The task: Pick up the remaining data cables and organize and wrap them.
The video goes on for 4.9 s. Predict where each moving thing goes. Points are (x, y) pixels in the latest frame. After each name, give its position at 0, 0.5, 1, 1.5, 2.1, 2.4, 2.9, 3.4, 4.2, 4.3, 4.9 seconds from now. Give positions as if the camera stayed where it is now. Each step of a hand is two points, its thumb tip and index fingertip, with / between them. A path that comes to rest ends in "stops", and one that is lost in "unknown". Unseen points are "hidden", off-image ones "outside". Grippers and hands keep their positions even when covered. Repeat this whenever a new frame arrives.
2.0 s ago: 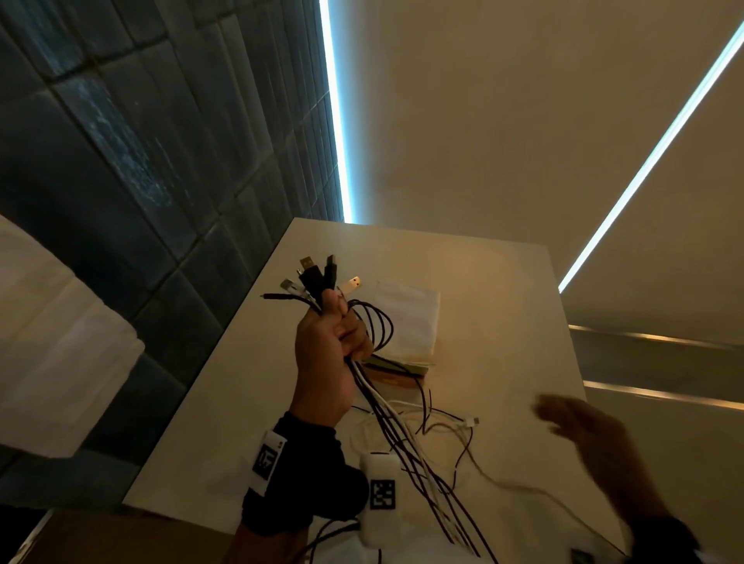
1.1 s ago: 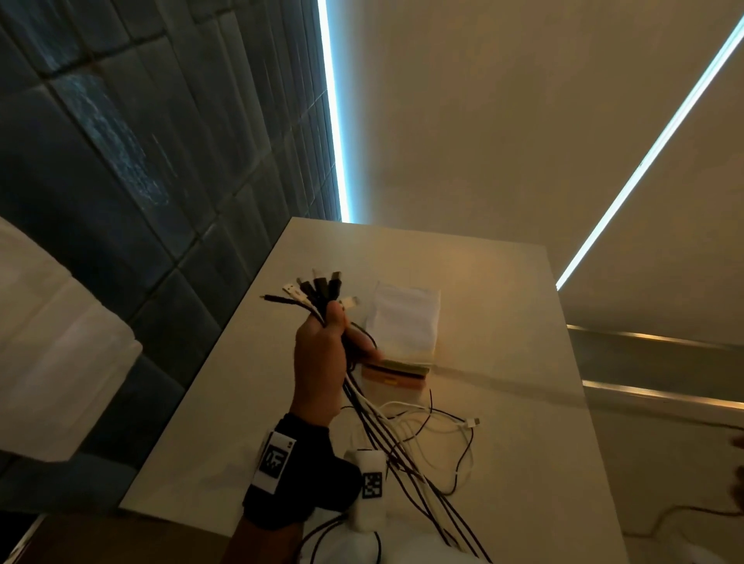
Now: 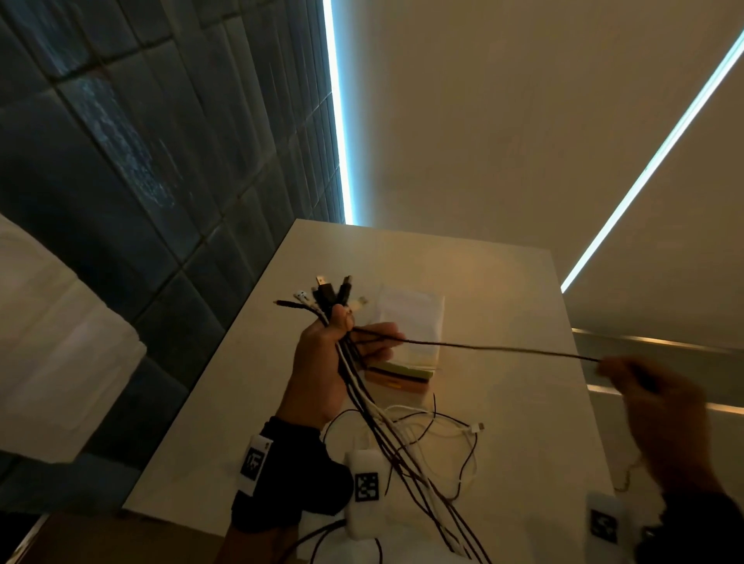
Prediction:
bundle of black and white data cables: (348, 366) (370, 373) (372, 365) (385, 363) (358, 353) (397, 376) (378, 382) (405, 376) (367, 367) (363, 367) (376, 374)
thin black data cable: (470, 454) (470, 454) (470, 454) (470, 454) (470, 454) (470, 454) (446, 429) (448, 403) (430, 405) (434, 407) (427, 407)
left hand: (343, 306)/(360, 323) (358, 296)/(365, 320) (370, 303)/(389, 326) (369, 292)/(384, 310) (325, 274)/(333, 287) (388, 286)/(394, 302) (380, 302)/(388, 326) (408, 312)/(425, 320) (348, 295)/(363, 311) (343, 294)/(358, 310) (362, 311)/(379, 322)
right hand: (602, 361)/(590, 369) (552, 454)/(557, 453) (437, 369)/(431, 376) (478, 429)/(462, 423) (517, 447)/(501, 495) (496, 487)/(506, 512) (412, 465)/(414, 457) (416, 329)/(411, 334) (422, 405)/(423, 427) (426, 409)/(428, 432) (405, 354)/(404, 369)

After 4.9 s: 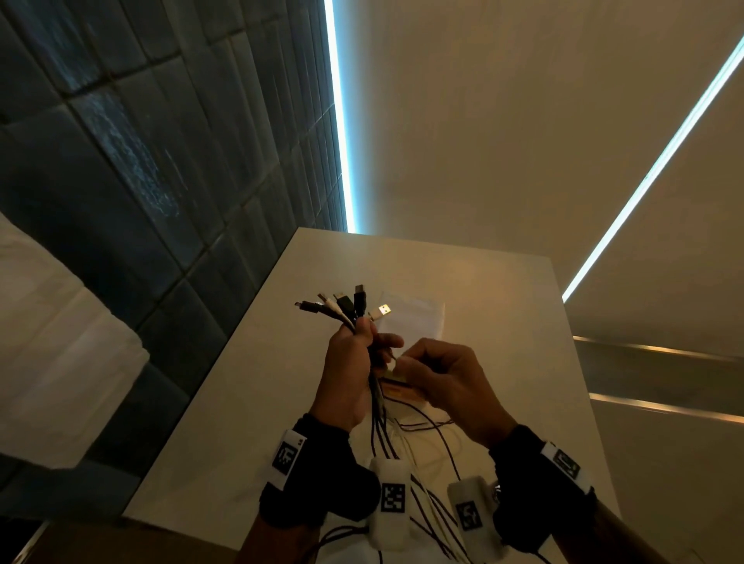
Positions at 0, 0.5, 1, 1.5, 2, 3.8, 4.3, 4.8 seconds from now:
thin black data cable: (424, 414) (425, 395) (426, 401) (423, 393) (422, 384) (464, 382) hidden hidden
left hand: (362, 318)/(378, 330) (361, 306)/(372, 321) (354, 308)/(367, 325) (360, 311)/(378, 318) (354, 304)/(365, 321) (355, 316)/(373, 325) unknown
right hand: (403, 361)/(402, 376) (415, 391)/(418, 409) (433, 394)/(433, 408) (404, 357)/(404, 365) (423, 382)/(425, 400) (568, 411)/(557, 421) unknown

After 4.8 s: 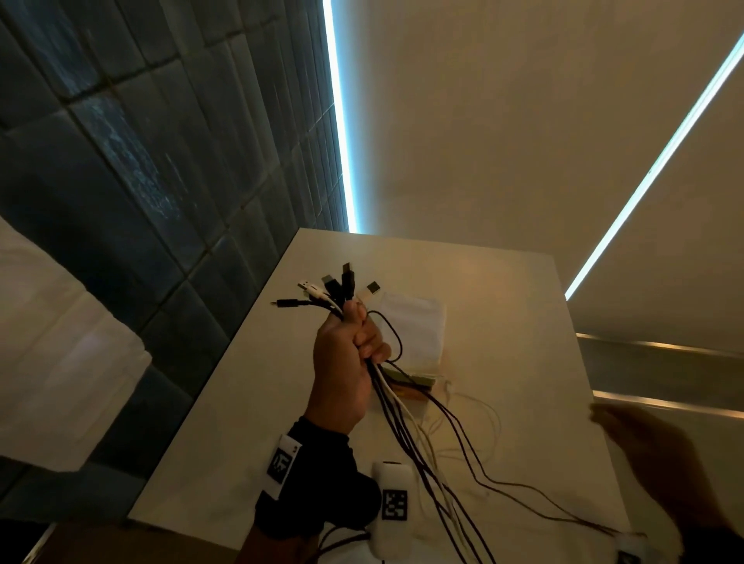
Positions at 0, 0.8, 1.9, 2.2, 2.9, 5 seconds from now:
bundle of black and white data cables: hidden (366, 361) (344, 365) (351, 374) (374, 382) (458, 345)
thin white data cable: (467, 436) (467, 436) (467, 436) (467, 436) (442, 405) hidden

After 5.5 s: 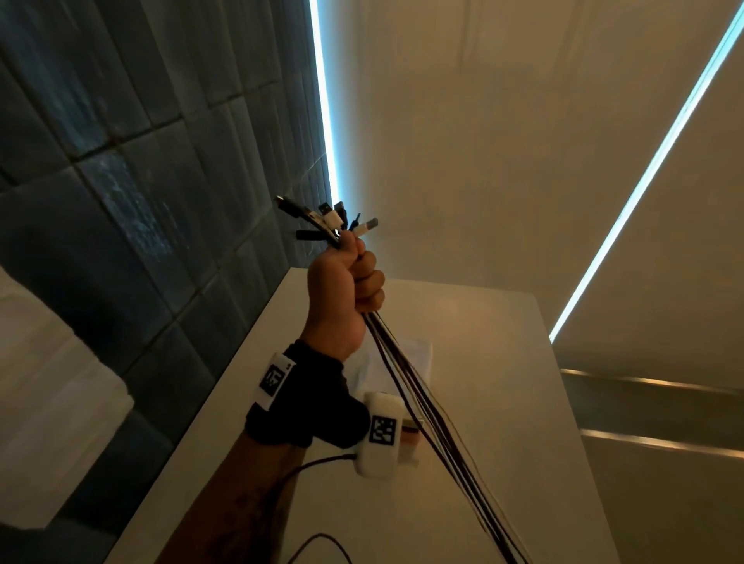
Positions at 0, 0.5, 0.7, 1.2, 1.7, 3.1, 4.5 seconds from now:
bundle of black and white data cables: hidden hidden hidden (355, 394) (432, 405) (407, 391) (367, 377)

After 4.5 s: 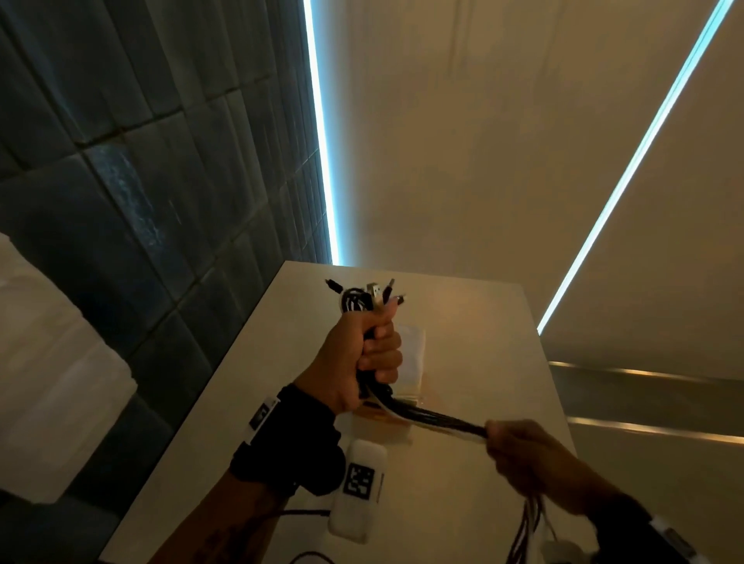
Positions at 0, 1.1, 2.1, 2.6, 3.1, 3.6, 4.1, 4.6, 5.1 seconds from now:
bundle of black and white data cables: (367, 349) (401, 385) (388, 352) (383, 347) (380, 333) (375, 343) (375, 382) (392, 385) (402, 397)
left hand: (397, 303)/(380, 333) (442, 348)/(413, 387) (422, 325)/(433, 344) (399, 309)/(405, 330) (402, 301)/(404, 308) (385, 291)/(403, 317) (399, 333)/(383, 370) (414, 336)/(431, 363) (444, 391)/(440, 393)
right hand: (485, 426)/(506, 455) (451, 338)/(470, 369) (402, 375)/(391, 368) (405, 363)/(418, 311) (411, 352)/(399, 401) (419, 415)/(434, 451) (479, 417)/(500, 439) (438, 338)/(444, 347) (421, 341)/(424, 319)

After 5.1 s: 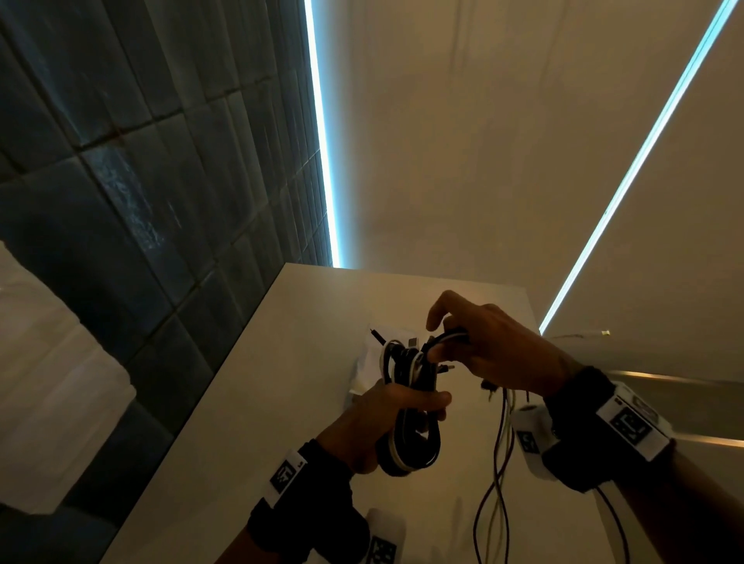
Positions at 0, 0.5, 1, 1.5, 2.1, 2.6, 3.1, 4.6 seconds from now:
bundle of black and white data cables: (408, 407) (382, 378) (389, 374) (377, 350) (367, 340) (370, 360) (387, 378) (378, 374)
left hand: (451, 402)/(446, 403) (399, 330)/(396, 366) (405, 328)/(400, 369) (401, 318)/(416, 326) (390, 310)/(378, 333) (375, 322)/(387, 329) (430, 378)/(420, 380) (400, 337)/(404, 355)
right hand: (427, 350)/(430, 326) (470, 352)/(464, 393) (442, 346)/(424, 327) (386, 380)/(384, 334) (397, 379)/(402, 401) (396, 397)/(407, 426) (416, 418)/(422, 420) (412, 313)/(397, 323)

